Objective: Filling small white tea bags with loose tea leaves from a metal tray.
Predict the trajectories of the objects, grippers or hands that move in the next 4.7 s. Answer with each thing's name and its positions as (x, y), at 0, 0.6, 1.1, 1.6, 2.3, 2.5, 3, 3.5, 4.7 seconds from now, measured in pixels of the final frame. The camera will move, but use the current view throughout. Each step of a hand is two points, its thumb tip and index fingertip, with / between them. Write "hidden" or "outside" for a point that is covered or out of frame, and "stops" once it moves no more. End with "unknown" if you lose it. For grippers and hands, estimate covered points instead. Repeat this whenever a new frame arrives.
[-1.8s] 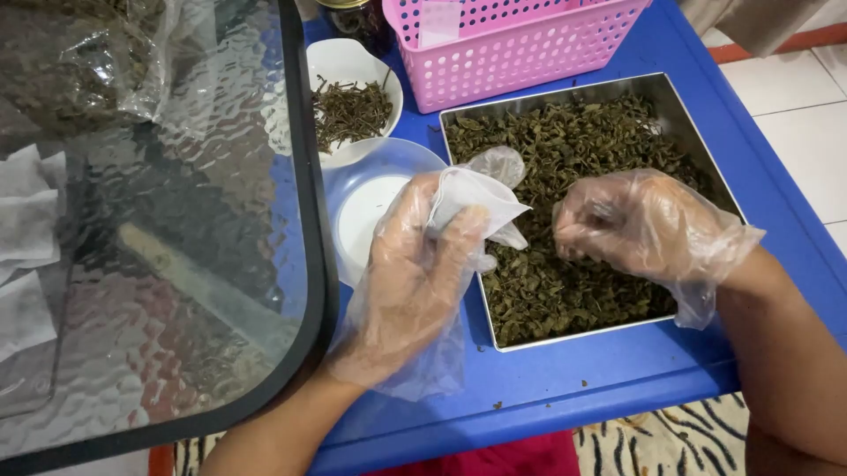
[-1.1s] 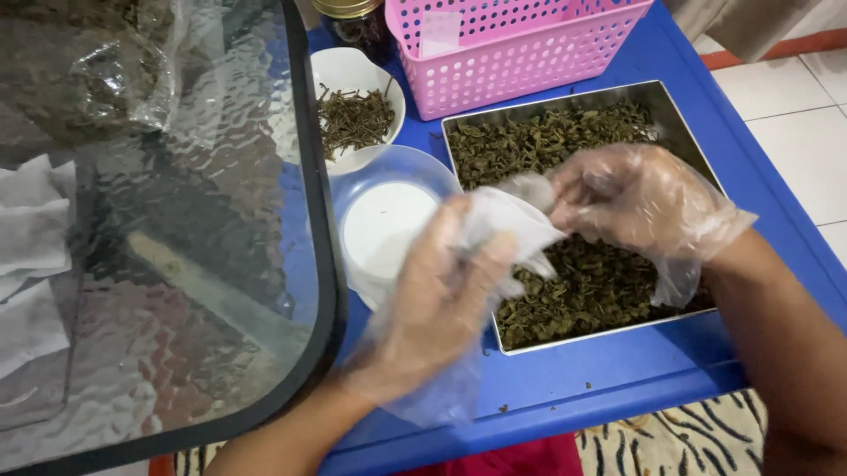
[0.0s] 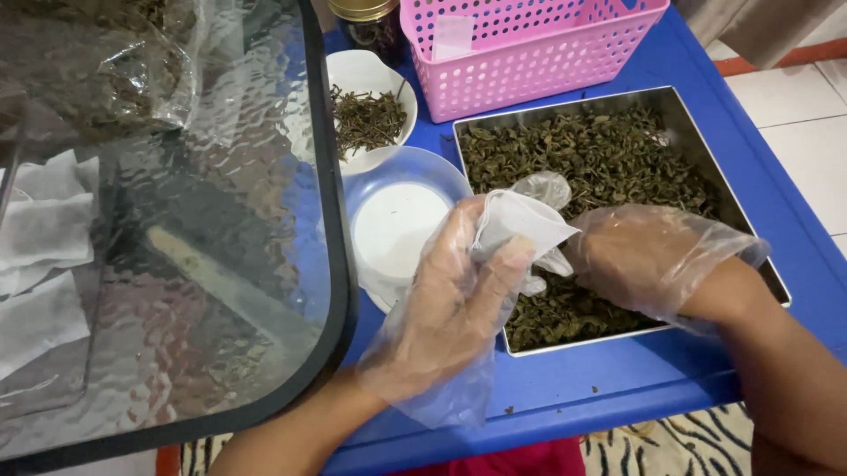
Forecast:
small white tea bag: (521, 226) (523, 228) (513, 219) (526, 229) (570, 264) (516, 200) (541, 210) (531, 213) (541, 240)
left hand: (523, 251)/(529, 206) (528, 253)/(537, 207) (514, 244)/(523, 204) (527, 256)/(537, 210) (566, 292)/(594, 222) (504, 240)/(514, 176) (534, 242)/(537, 211) (525, 236)/(528, 200) (544, 256)/(544, 219)
right hand: (600, 262)/(605, 273) (596, 247)/(593, 261) (570, 242)/(576, 247) (571, 210)/(582, 220) (397, 99)/(400, 61) (492, 107)/(480, 77) (559, 225)/(577, 196) (558, 237)/(558, 214) (628, 259)/(574, 234)

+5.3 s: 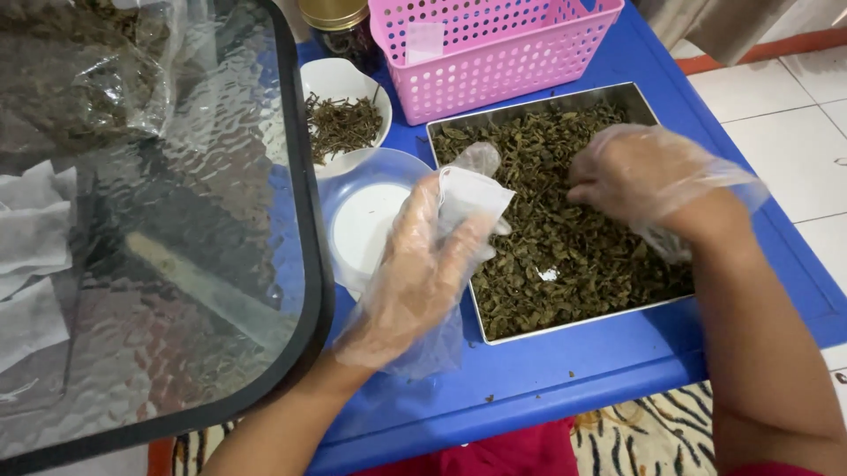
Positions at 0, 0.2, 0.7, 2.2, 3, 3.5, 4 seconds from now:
right hand: (572, 192)/(575, 191) (562, 199)/(570, 199) (585, 176)/(582, 169) (585, 149)/(582, 148) (559, 192)/(552, 194) (595, 184)/(577, 183) (553, 179)/(552, 178)

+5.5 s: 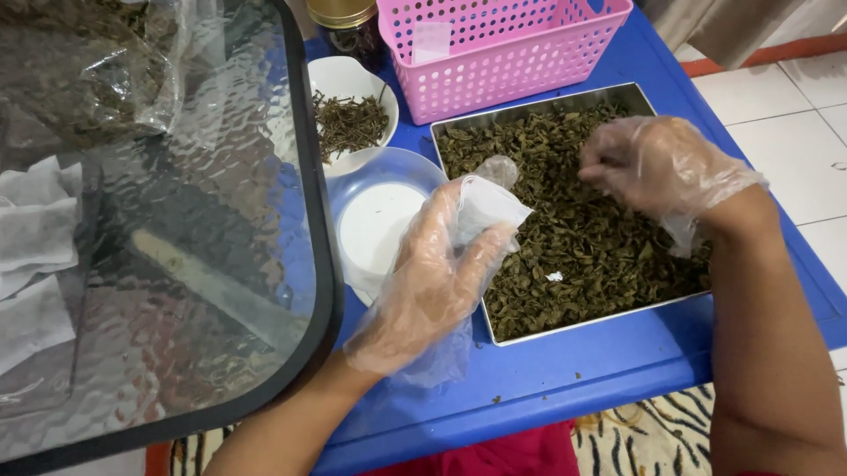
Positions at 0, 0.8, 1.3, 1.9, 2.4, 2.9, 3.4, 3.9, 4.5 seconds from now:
small white tea bag: (490, 210) (492, 211) (492, 212) (497, 216) (496, 216) (517, 240) (512, 246) (499, 232) (501, 228)
left hand: (504, 226)/(490, 188) (502, 229)/(481, 185) (505, 229)/(488, 192) (503, 236)/(480, 193) (504, 239)/(490, 195) (529, 265)/(536, 210) (515, 274)/(520, 215) (507, 259)/(519, 199) (510, 253)/(504, 215)
right hand: (588, 171)/(587, 181) (575, 199)/(565, 187) (557, 226)/(572, 223) (533, 197)/(552, 199) (545, 200)/(550, 199) (509, 172)/(512, 182) (354, 60)/(329, 63) (585, 165)/(584, 179) (672, 233)/(684, 242)

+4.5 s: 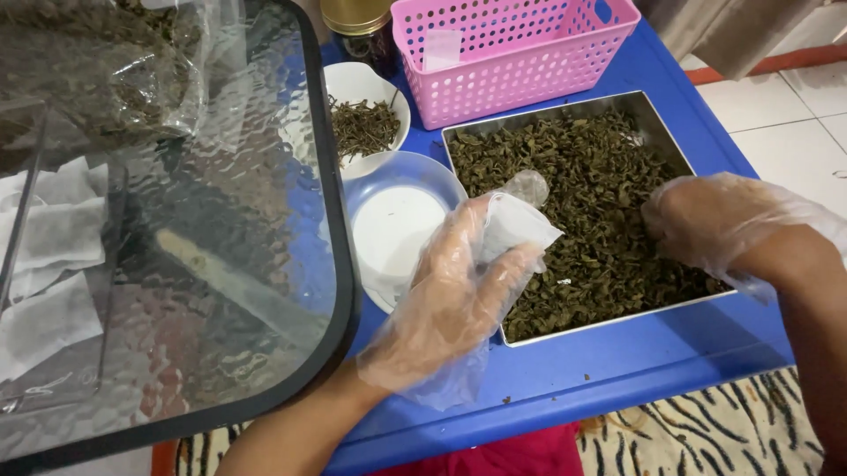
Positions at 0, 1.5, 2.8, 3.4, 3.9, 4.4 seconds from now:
small white tea bag: (516, 227) (511, 223) (510, 223) (510, 223) (511, 222) (535, 242)
left hand: (526, 251)/(518, 215) (523, 246)/(513, 210) (519, 249)/(508, 205) (519, 249)/(511, 210) (521, 249)/(518, 208) (545, 270)/(552, 209)
right hand: (678, 236)/(690, 245) (679, 244)/(667, 215) (672, 201)/(658, 197) (663, 203)/(655, 191) (665, 186)/(662, 183) (647, 227)/(578, 175)

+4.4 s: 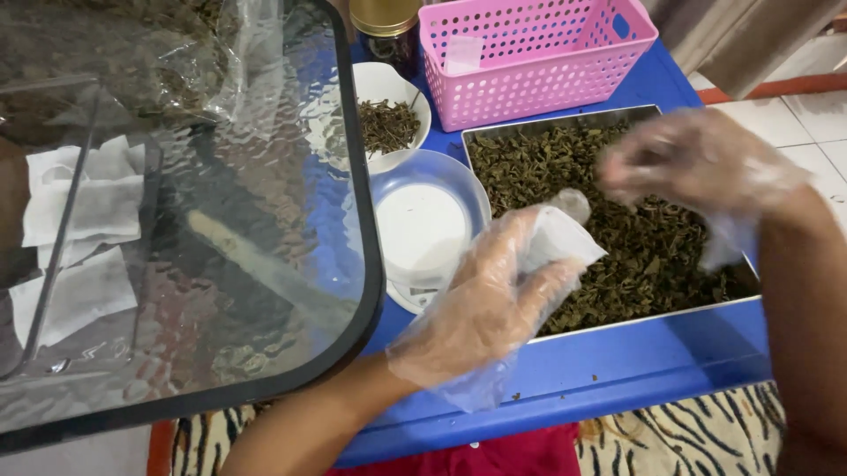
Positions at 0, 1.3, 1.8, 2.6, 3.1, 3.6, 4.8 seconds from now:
small white tea bag: (561, 241) (540, 222) (539, 222) (538, 220) (537, 221) (563, 249) (547, 226)
left hand: (571, 267)/(577, 211) (551, 246)/(535, 201) (550, 246)/(533, 203) (548, 243)/(532, 201) (546, 244)/(534, 204) (578, 276)/(584, 217) (554, 249)/(557, 213)
right hand: (665, 234)/(598, 181) (658, 195)/(653, 190) (650, 207)/(655, 203) (637, 216)/(638, 212) (661, 207)/(666, 215) (580, 179)/(582, 183) (637, 200)/(635, 185)

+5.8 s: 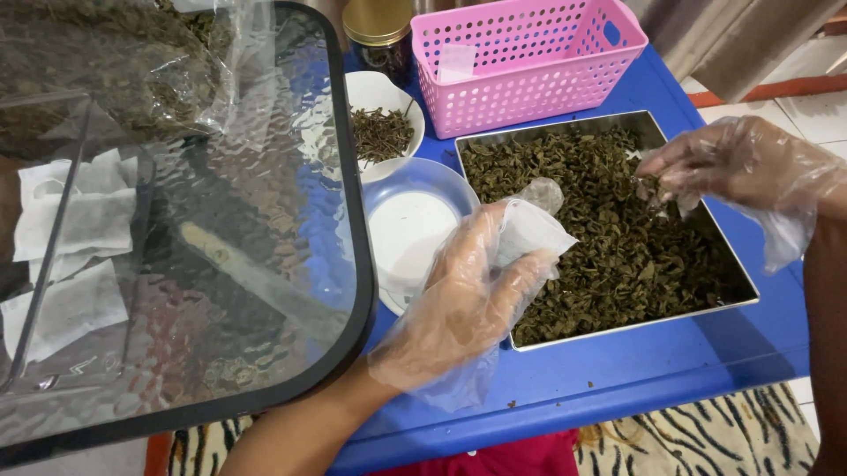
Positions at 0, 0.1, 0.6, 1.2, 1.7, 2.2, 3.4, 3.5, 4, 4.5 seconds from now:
small white tea bag: (532, 233) (531, 232) (531, 232) (533, 236) (546, 256) (507, 205) (523, 210) (523, 213) (504, 206) (502, 199)
left hand: (538, 257)/(538, 217) (539, 256)/(534, 216) (538, 257)/(533, 214) (542, 261)/(545, 216) (551, 285)/(544, 224) (492, 247)/(494, 203) (505, 219)/(510, 198) (506, 219)/(510, 199) (505, 222)/(508, 184) (513, 226)/(478, 179)
right hand: (661, 186)/(645, 178) (656, 188)/(644, 178) (641, 187)/(625, 183) (632, 192)/(622, 178) (421, 113)/(410, 106) (534, 124)/(517, 116) (547, 221)/(535, 211) (550, 225)/(538, 218) (545, 206)/(537, 198) (504, 292)/(520, 268)

